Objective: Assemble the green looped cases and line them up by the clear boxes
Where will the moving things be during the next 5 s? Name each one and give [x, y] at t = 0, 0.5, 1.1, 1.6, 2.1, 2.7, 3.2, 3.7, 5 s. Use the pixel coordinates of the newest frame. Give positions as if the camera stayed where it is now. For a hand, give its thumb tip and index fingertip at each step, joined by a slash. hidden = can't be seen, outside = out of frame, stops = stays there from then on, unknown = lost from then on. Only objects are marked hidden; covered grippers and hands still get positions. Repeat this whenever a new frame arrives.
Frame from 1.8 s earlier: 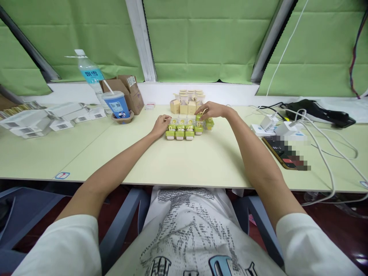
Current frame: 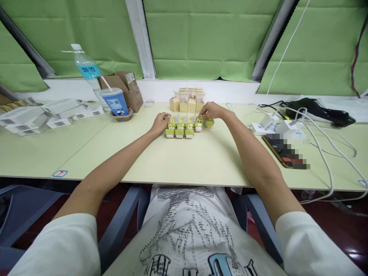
green looped case: [198, 126] [198, 126] [198, 126] [198, 126] [198, 127] [204, 95] [200, 109] [200, 111] [200, 116]
right hand: [201, 119]/[199, 118] [198, 112]/[198, 111] [198, 115]/[200, 119] [198, 110]/[199, 117] [196, 126]/[198, 121] [202, 91]/[203, 92] [199, 114]/[197, 106] [200, 115]/[198, 109] [201, 115]/[200, 114]

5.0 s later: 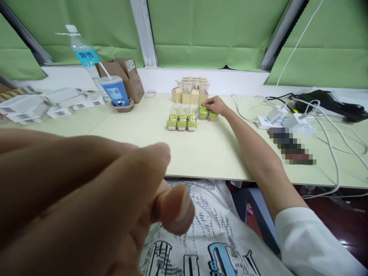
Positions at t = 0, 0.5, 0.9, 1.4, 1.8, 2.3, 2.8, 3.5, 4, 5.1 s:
green looped case: [192, 126] [192, 126] [192, 126] [192, 126] [192, 126] [192, 126] [192, 126] [192, 126] [192, 126] [196, 97]
right hand: [204, 107]/[203, 106] [203, 107]/[203, 107] [204, 100]/[201, 101] [193, 110]/[195, 105] [195, 111]/[196, 105] [196, 112]/[195, 106] [211, 84]/[207, 97] [211, 90]/[205, 104] [214, 88]/[212, 99] [198, 103]/[196, 94]

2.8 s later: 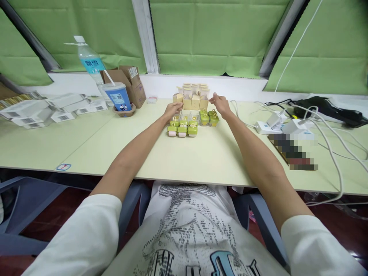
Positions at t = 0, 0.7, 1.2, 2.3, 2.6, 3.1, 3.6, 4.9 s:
green looped case: [193, 131] [193, 131] [193, 131] [196, 103] [195, 112] [196, 113] [195, 115] hidden
left hand: [184, 104]/[184, 106] [183, 101]/[183, 106] [178, 96]/[181, 105] [173, 108]/[173, 107] [176, 112]/[175, 108] stops
right hand: [211, 90]/[207, 103] [211, 96]/[205, 110] [214, 95]/[212, 104] [198, 108]/[196, 99] [197, 115]/[195, 109] [197, 117]/[194, 111] [196, 120]/[195, 114] unknown

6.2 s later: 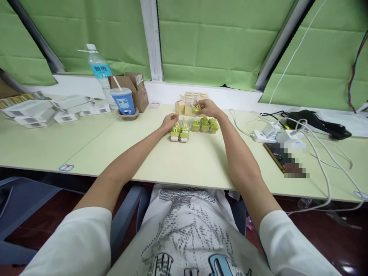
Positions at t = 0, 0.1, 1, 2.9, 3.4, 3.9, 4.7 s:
green looped case: [197, 109] [197, 109] [197, 116] [196, 120] stops
green looped case: [185, 130] [185, 130] [185, 130] [185, 130] [185, 129] [186, 124] [187, 116]
right hand: [196, 113]/[194, 107] [196, 116]/[194, 110] [196, 120]/[194, 115] [207, 102]/[209, 102] [189, 124]/[184, 122] [191, 120]/[189, 119] [190, 112]/[187, 110]

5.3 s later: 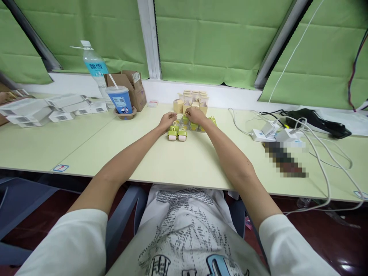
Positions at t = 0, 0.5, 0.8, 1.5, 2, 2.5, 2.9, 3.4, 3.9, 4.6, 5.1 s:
green looped case: [182, 135] [182, 135] [182, 135] [186, 119] [185, 124] stops
green looped case: [174, 129] [174, 129] [174, 129] [174, 129] [174, 129] [174, 129] [174, 129] [174, 128] [179, 110] [178, 115] [177, 116]
right hand: [183, 118]/[185, 113] [179, 123]/[182, 122] [179, 137]/[184, 131] [187, 114]/[185, 113] [186, 117]/[184, 117] [187, 120]/[184, 120] [177, 119]/[175, 117] [177, 121]/[176, 121] [181, 105]/[179, 103] [179, 111]/[178, 109] [179, 117]/[176, 112]

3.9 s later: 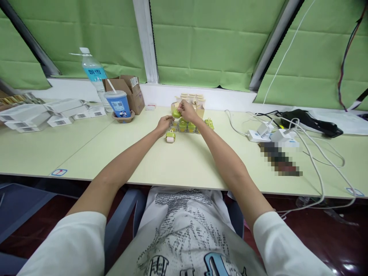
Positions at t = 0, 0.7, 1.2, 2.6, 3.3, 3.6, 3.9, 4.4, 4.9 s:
green looped case: [176, 113] [175, 118] [175, 119] hidden hidden hidden [176, 121] stops
green looped case: [170, 136] [170, 136] [170, 136] [171, 126] [173, 123] [174, 126] stops
right hand: [178, 108]/[176, 106] [176, 114]/[175, 112] [176, 120]/[174, 114] [171, 133]/[170, 124] [174, 129]/[173, 120] [172, 115]/[177, 116] [198, 99]/[198, 101] [210, 107]/[206, 116] [213, 104]/[203, 113]

